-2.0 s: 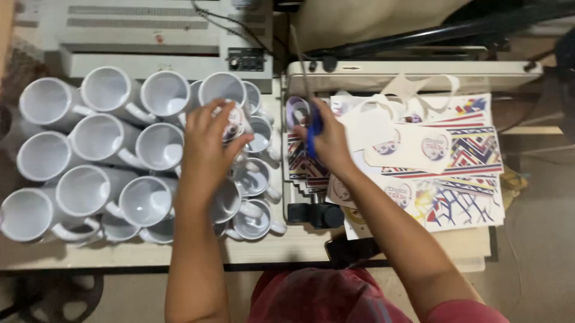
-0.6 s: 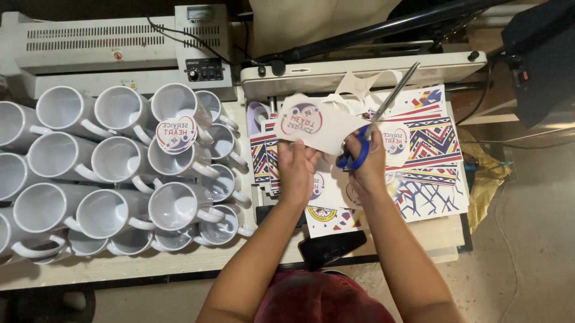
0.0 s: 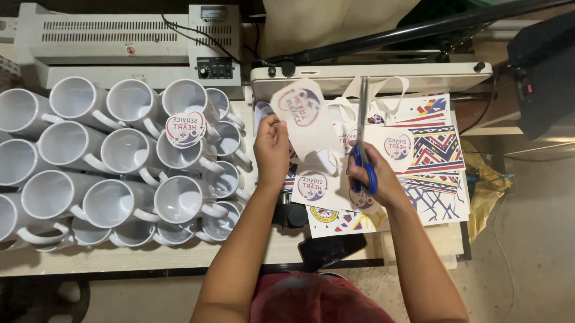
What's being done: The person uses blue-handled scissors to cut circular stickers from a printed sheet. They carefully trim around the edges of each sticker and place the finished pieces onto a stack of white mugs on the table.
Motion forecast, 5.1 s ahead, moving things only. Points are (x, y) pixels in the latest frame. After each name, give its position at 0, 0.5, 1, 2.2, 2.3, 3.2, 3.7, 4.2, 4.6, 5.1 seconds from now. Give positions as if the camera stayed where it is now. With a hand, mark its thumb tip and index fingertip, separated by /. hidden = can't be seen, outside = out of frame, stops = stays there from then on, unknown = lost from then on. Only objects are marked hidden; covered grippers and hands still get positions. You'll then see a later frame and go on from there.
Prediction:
blue-handled scissors: (361, 153) (333, 177) (331, 167) (339, 165) (341, 164) (338, 153) (340, 157) (342, 156) (349, 159) (350, 161)
round Heart Service sticker: (302, 109) (278, 109) (293, 114) (292, 112) (289, 106) (318, 111) (315, 108) (320, 113) (319, 115) (322, 122)
left hand: (284, 123)/(284, 119) (289, 129)/(290, 132) (302, 133)/(306, 133) (281, 127)/(281, 125) (285, 126)/(285, 124) (327, 136)/(322, 136) (320, 134)/(317, 125) (316, 127)/(317, 128) (313, 126)/(314, 128) (311, 125)/(316, 126)
right hand: (350, 168)/(350, 144) (329, 209)/(320, 174) (328, 195)/(320, 165) (346, 184)/(328, 166) (354, 185)/(328, 166) (337, 181)/(323, 151) (329, 180)/(329, 157) (339, 185)/(329, 156) (343, 190)/(338, 162) (355, 196)/(339, 165)

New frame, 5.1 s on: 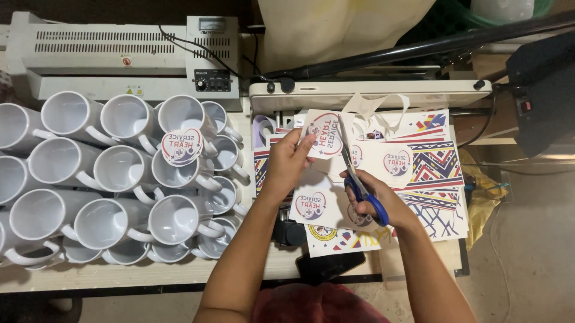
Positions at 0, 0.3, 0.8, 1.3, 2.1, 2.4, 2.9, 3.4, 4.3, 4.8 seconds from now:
blue-handled scissors: (353, 174) (351, 175) (344, 174) (349, 172) (354, 174) (355, 175) (353, 178) (352, 178) (348, 163) (351, 161)
round Heart Service sticker: (325, 134) (326, 133) (329, 136) (333, 143) (326, 149) (322, 149) (313, 147) (313, 150) (320, 122) (332, 129)
left hand: (314, 137)/(318, 137) (314, 138)/(320, 139) (319, 141)/(321, 145) (324, 145)/(320, 154) (317, 142)/(319, 142) (312, 136)/(315, 139) (302, 127)/(306, 129) (309, 129)/(311, 132) (286, 107)/(297, 101) (332, 134)/(334, 140)
right hand: (359, 210)/(341, 177) (354, 208)/(338, 178) (353, 199)/(329, 176) (352, 198)/(334, 171) (357, 207)/(343, 177) (353, 211)/(346, 178) (352, 214)/(347, 180) (357, 217)/(342, 180) (342, 195)/(339, 165) (352, 196)/(338, 162)

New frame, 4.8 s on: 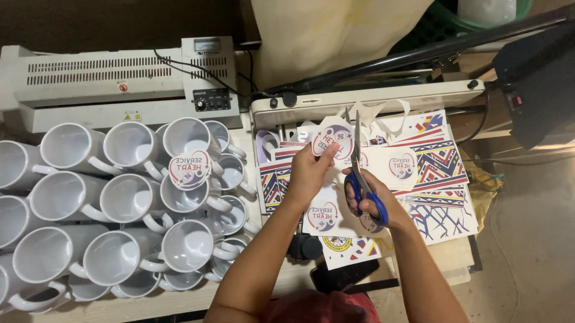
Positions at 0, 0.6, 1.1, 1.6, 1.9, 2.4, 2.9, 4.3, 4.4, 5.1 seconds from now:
blue-handled scissors: (357, 172) (359, 175) (363, 181) (369, 188) (371, 190) (373, 195) (370, 196) (355, 196) (346, 191) (191, 126)
round Heart Service sticker: (333, 142) (329, 141) (330, 151) (335, 159) (334, 161) (340, 166) (338, 172) (308, 168) (289, 167) (188, 155)
left hand: (335, 146)/(336, 151) (330, 143)/(333, 144) (331, 154)/(331, 160) (334, 164)/(330, 172) (336, 165)/(333, 172) (342, 171)/(332, 182) (341, 175)/(333, 183) (299, 168)/(302, 160) (277, 166)/(284, 157) (189, 187)/(169, 133)
right hand: (363, 207)/(343, 173) (359, 210)/(347, 177) (367, 216)/(352, 183) (384, 226)/(356, 190) (382, 229)/(361, 194) (388, 232)/(357, 197) (387, 233)/(355, 196) (355, 224)/(343, 195) (348, 221)/(333, 188) (182, 148)/(186, 127)

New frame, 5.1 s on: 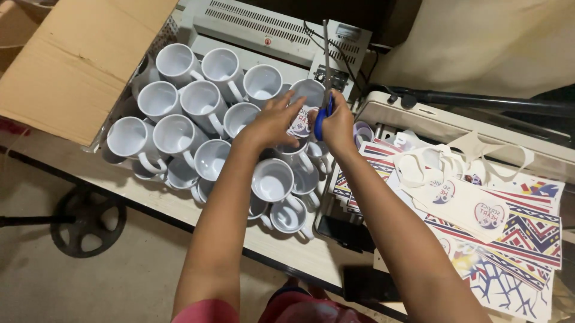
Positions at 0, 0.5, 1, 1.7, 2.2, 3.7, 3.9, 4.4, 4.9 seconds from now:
blue-handled scissors: (325, 97) (317, 96) (463, 174) (475, 209) (472, 211) (542, 194) (559, 189) (470, 170) (474, 166)
paper strip with Heart Service sticker print: (411, 238) (411, 238) (411, 238) (411, 238) (414, 235) (451, 189) (461, 185) (441, 171) (440, 170)
left hand: (296, 147)/(304, 96) (285, 144)/(305, 105) (396, 190)/(407, 166) (416, 208)/(431, 184) (386, 225)/(393, 203) (413, 166)/(412, 164) (418, 166)/(418, 147) (430, 165)/(430, 162) (440, 161)/(438, 162)
right hand: (309, 111)/(320, 96) (301, 112)/(326, 90) (437, 179)/(469, 168) (451, 218)/(481, 205) (448, 221)/(479, 206) (502, 203)/(523, 185) (519, 197)/(549, 180) (436, 176)/(476, 162) (441, 173)/(475, 158)

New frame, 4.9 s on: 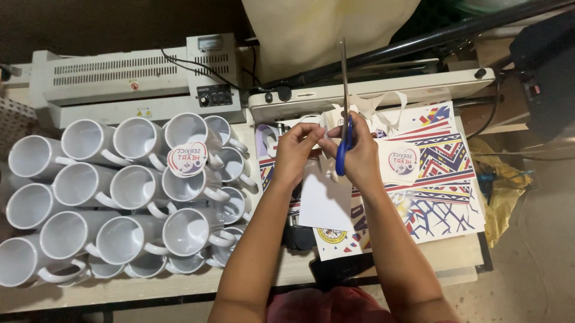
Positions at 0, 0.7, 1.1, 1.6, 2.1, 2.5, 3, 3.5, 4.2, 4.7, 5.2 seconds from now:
blue-handled scissors: (345, 121) (361, 108) (325, 105) (354, 141) (336, 162) (333, 156) (338, 157) (342, 158) (355, 146) (361, 145) (362, 146)
paper strip with Heart Service sticker print: (323, 136) (321, 137) (311, 132) (312, 101) (323, 97) (330, 85) (329, 90) (340, 94) (345, 101) (327, 114) (325, 118)
left hand: (319, 129)/(321, 129) (308, 139)/(297, 134) (307, 113)/(311, 112) (289, 109)/(291, 107) (302, 114)/(304, 115) (310, 121)/(310, 119) (309, 120)/(311, 118) (308, 117)/(311, 118) (311, 109)/(315, 107) (318, 115)/(317, 119) (317, 116)/(316, 121)
right hand: (321, 141)/(344, 114) (346, 127)/(360, 101) (315, 128)/(320, 102) (337, 164)/(343, 133) (333, 187)/(320, 155) (333, 178)/(316, 153) (326, 179)/(325, 157) (331, 179)/(329, 158) (344, 171)/(344, 147) (359, 171)/(349, 148) (369, 174)/(350, 148)

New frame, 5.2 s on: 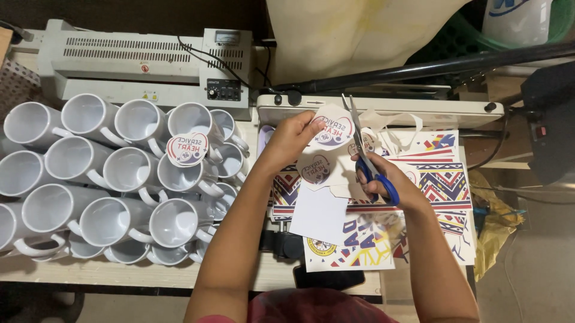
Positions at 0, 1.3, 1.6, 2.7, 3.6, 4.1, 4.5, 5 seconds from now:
blue-handled scissors: (364, 160) (362, 171) (363, 169) (355, 169) stops
left hand: (324, 124)/(322, 129) (314, 121)/(316, 122) (321, 126)/(322, 127) (326, 129)/(328, 128) (322, 130)/(323, 128) (319, 127)/(320, 127) (328, 136)/(332, 141) (314, 131)/(321, 135)
right hand: (367, 188)/(352, 161) (353, 198)/(351, 172) (360, 200)/(351, 170) (360, 190)/(343, 171) (356, 192)/(346, 168) (362, 192)/(346, 166) (353, 188)/(345, 166) (351, 192)/(344, 169)

